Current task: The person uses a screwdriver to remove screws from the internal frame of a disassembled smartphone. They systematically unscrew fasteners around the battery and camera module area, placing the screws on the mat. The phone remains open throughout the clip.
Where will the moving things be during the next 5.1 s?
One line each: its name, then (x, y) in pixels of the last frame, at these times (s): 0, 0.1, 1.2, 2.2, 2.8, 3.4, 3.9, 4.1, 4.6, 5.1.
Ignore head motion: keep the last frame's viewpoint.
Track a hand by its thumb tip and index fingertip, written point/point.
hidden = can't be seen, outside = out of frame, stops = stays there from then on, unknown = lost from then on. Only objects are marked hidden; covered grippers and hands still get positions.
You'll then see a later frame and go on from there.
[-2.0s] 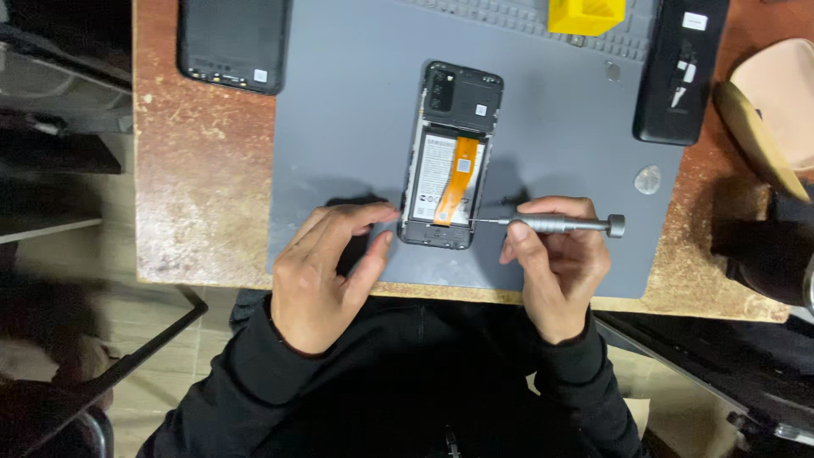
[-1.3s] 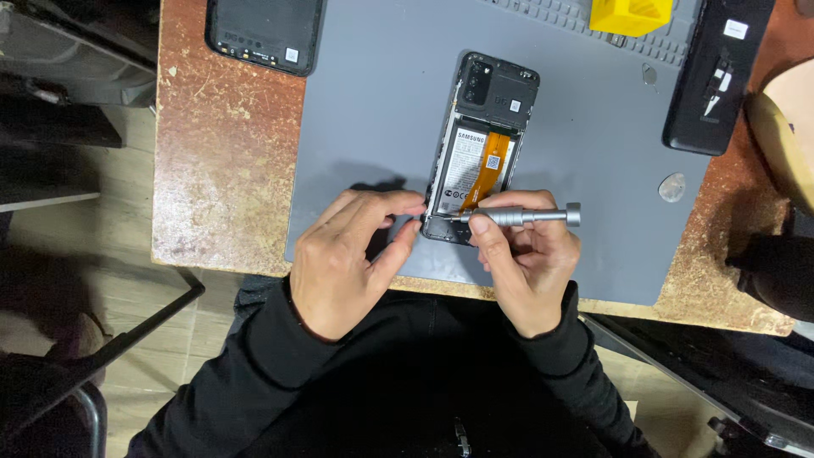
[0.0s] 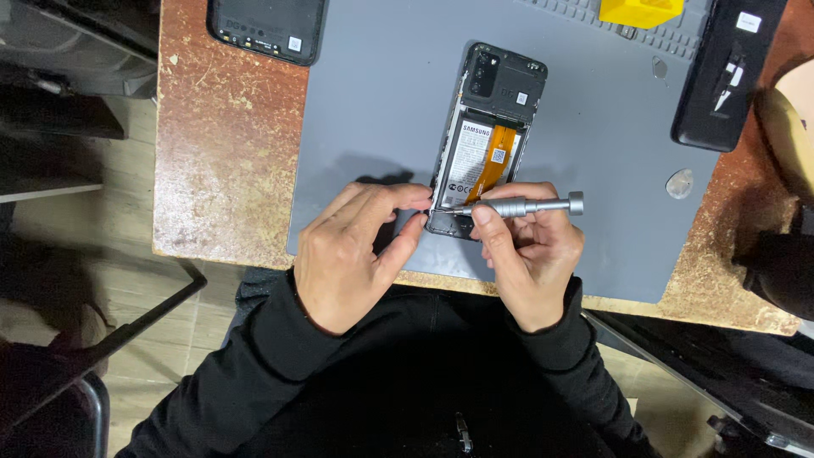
silver precision screwdriver: (516, 207) (516, 207) (507, 216) (503, 223) (488, 225) (486, 235) (478, 240) (483, 237) (474, 232) (468, 236)
left hand: (417, 213)/(424, 201) (417, 212)/(423, 203) (421, 211)/(424, 200) (417, 215)/(426, 197) (469, 239)/(456, 187) (449, 238)/(455, 197) (442, 229)/(453, 189) (453, 238)/(452, 191) (456, 237)/(455, 175) (442, 235)/(444, 175)
right hand: (480, 210)/(494, 200) (480, 210)/(494, 200) (467, 214)/(481, 207) (464, 214)/(479, 214) (445, 222)/(474, 207) (438, 248)/(474, 201) (439, 233)/(469, 221) (435, 247)/(464, 202) (440, 228)/(463, 218) (427, 243)/(462, 215)

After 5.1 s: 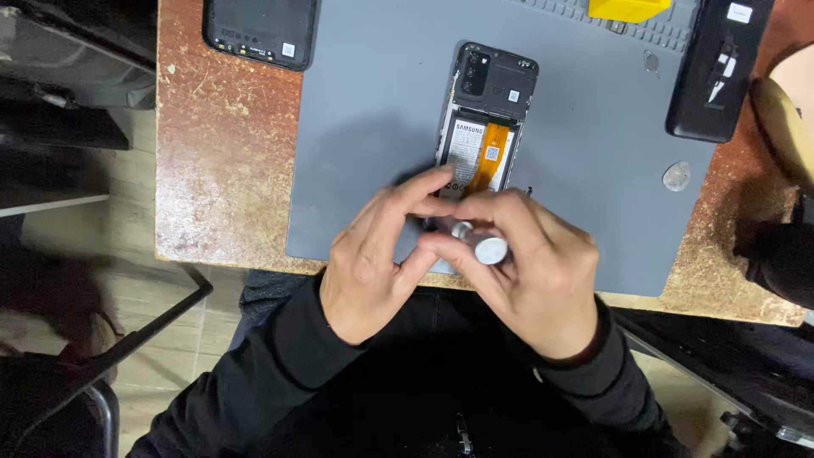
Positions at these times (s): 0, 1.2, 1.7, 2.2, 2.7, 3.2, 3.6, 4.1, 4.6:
silver precision screwdriver: (468, 235) (515, 227) (620, 205) (618, 205) (616, 206) (612, 206) (605, 204) (582, 202) (583, 203)
left hand: (442, 234)/(443, 176) (465, 240)/(457, 172) (440, 214)/(448, 191) (438, 210)/(447, 191) (437, 210)/(445, 190) (435, 210)/(442, 191) (434, 210)/(442, 191) (432, 213)/(441, 191) (445, 216)/(450, 193)
right hand: (427, 243)/(462, 215) (466, 235)/(485, 210) (611, 198)/(603, 193) (613, 198)/(601, 198) (612, 197)/(601, 198) (606, 198)/(594, 198) (599, 198)/(586, 198) (573, 197)/(564, 193) (572, 198)/(563, 194)

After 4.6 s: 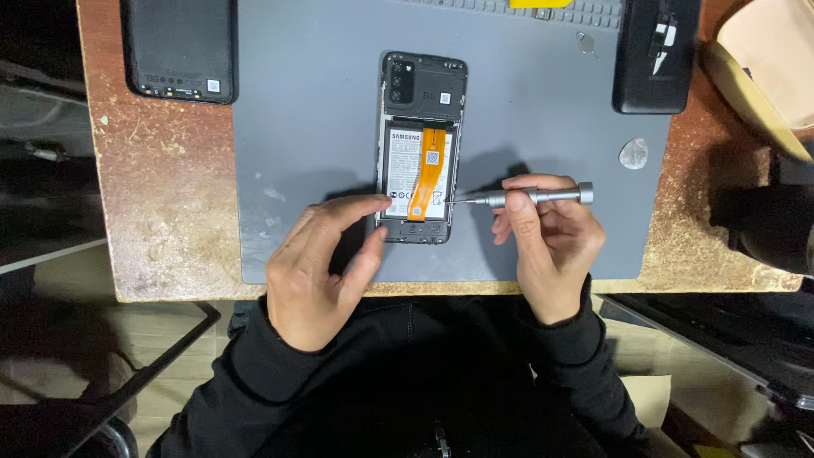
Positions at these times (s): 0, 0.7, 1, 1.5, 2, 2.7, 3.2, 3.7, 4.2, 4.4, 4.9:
silver precision screwdriver: (527, 196) (540, 197) (549, 196) (552, 195) (542, 204) (530, 217) (530, 220) (529, 220) (527, 221) (527, 223) (528, 228)
left hand: (381, 228)/(380, 206) (437, 221)/(435, 196) (467, 210)/(462, 168) (468, 199)/(465, 170) (386, 187)/(370, 179) (369, 190)/(367, 174) (383, 193)/(378, 176) (392, 202)/(390, 190) (442, 223)/(441, 208) (459, 220)/(454, 207) (451, 220)/(452, 210)
right hand: (513, 192)/(508, 189) (526, 193)/(522, 186) (540, 188)/(527, 187) (543, 190)/(530, 186) (526, 199)/(521, 196) (513, 210)/(513, 212) (512, 212)/(517, 217) (508, 212)/(511, 210) stops

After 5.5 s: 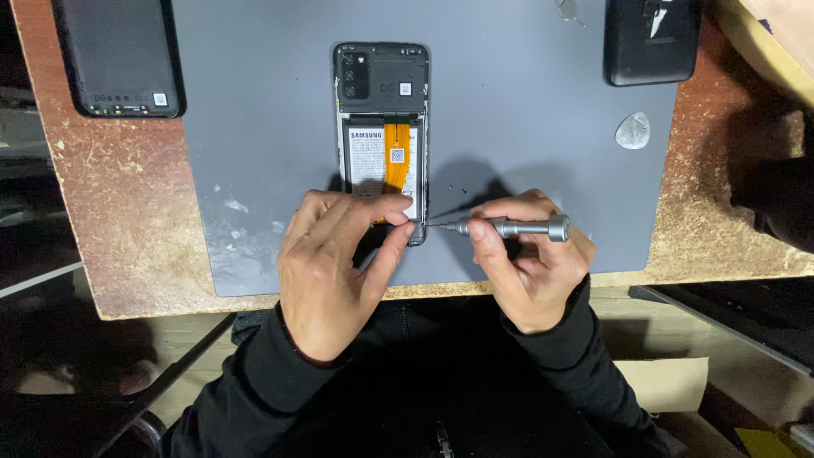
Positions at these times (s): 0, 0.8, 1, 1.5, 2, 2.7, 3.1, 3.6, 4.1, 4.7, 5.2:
silver precision screwdriver: (501, 228) (486, 241) (470, 241) (467, 252) (460, 252) (456, 247) (445, 262) (464, 259) (486, 237) (426, 225) (394, 209)
left hand: (405, 221)/(404, 212) (428, 244)/(422, 209) (425, 236)/(430, 221) (429, 244)/(428, 214) (424, 240)/(432, 204) (428, 251)/(434, 198) (429, 254)/(437, 200) (417, 251)/(429, 210) (412, 253)/(410, 209) (334, 244)/(320, 216) (330, 239)/(322, 213)
right hand: (474, 219)/(484, 214) (439, 235)/(479, 224) (423, 237)/(456, 232) (421, 266)/(446, 215) (428, 258)/(441, 232) (424, 264)/(443, 224) (422, 264)/(432, 243) (426, 264)/(460, 237) (448, 237)/(467, 218) (392, 219)/(403, 204) (366, 204)/(376, 192)

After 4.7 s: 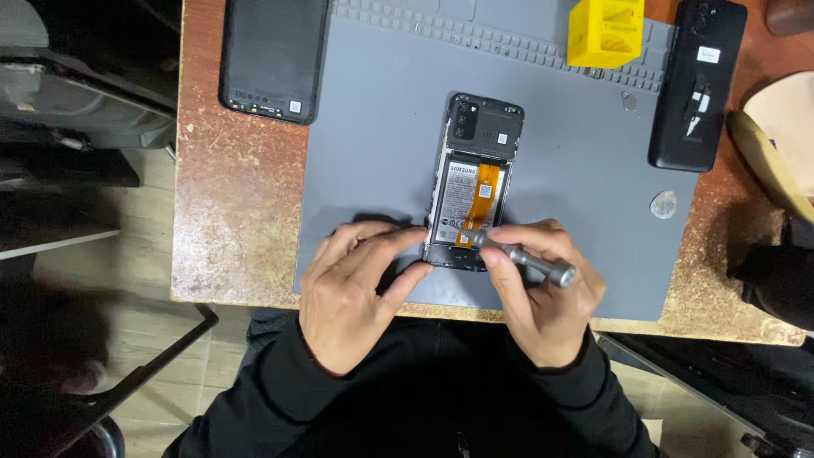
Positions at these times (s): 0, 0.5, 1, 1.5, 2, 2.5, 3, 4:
silver precision screwdriver: (519, 256) (488, 238) (488, 237) (516, 259) (506, 264) (502, 258) (501, 257) (477, 271)
left hand: (428, 260)/(422, 233) (427, 255)/(423, 231) (428, 256)/(424, 230) (428, 256)/(421, 240) (428, 254)/(424, 239) (427, 254)/(423, 241) (426, 253)/(421, 240) (444, 262)/(444, 244)
right hand: (487, 246)/(500, 235) (462, 230)/(473, 221) (463, 230)/(472, 221) (493, 254)/(503, 245) (483, 255)/(499, 254) (482, 250)/(493, 251) (480, 247)/(493, 248) (427, 269)/(472, 259)

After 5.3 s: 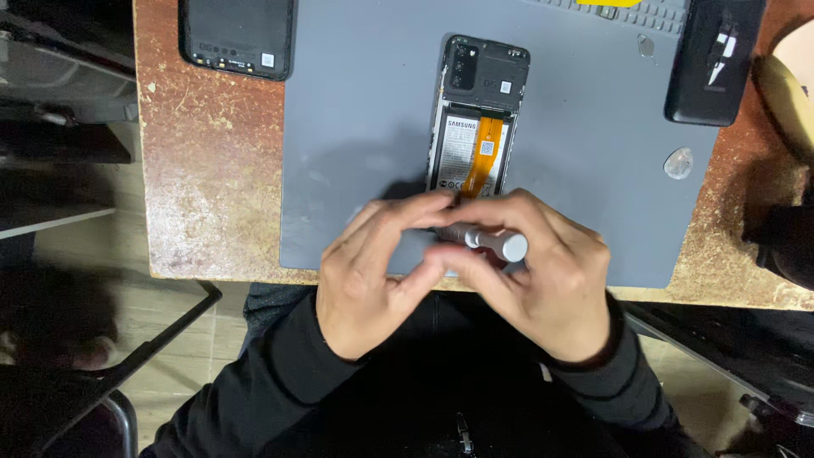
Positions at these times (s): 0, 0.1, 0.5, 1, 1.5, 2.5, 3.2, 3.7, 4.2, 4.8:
silver precision screwdriver: (478, 237) (468, 251) (458, 266) (479, 235) (470, 254) (608, 226) (590, 218) (587, 218) (570, 224) (531, 227)
left hand: (446, 246)/(441, 200) (455, 250)/(448, 203) (452, 250)/(441, 207) (452, 253)/(446, 202) (459, 253)/(453, 205) (436, 231)/(427, 227) (444, 242)/(429, 247) (439, 239)/(428, 247) (419, 232)/(425, 237) (437, 228)/(443, 226)
right hand: (430, 253)/(460, 218) (434, 258)/(452, 230) (425, 267)/(443, 244) (431, 266)/(459, 215) (431, 260)/(457, 231) (592, 215)/(591, 217) (568, 211)/(579, 207) (566, 212)/(578, 208) (550, 221)/(548, 213) (519, 226)/(515, 219)

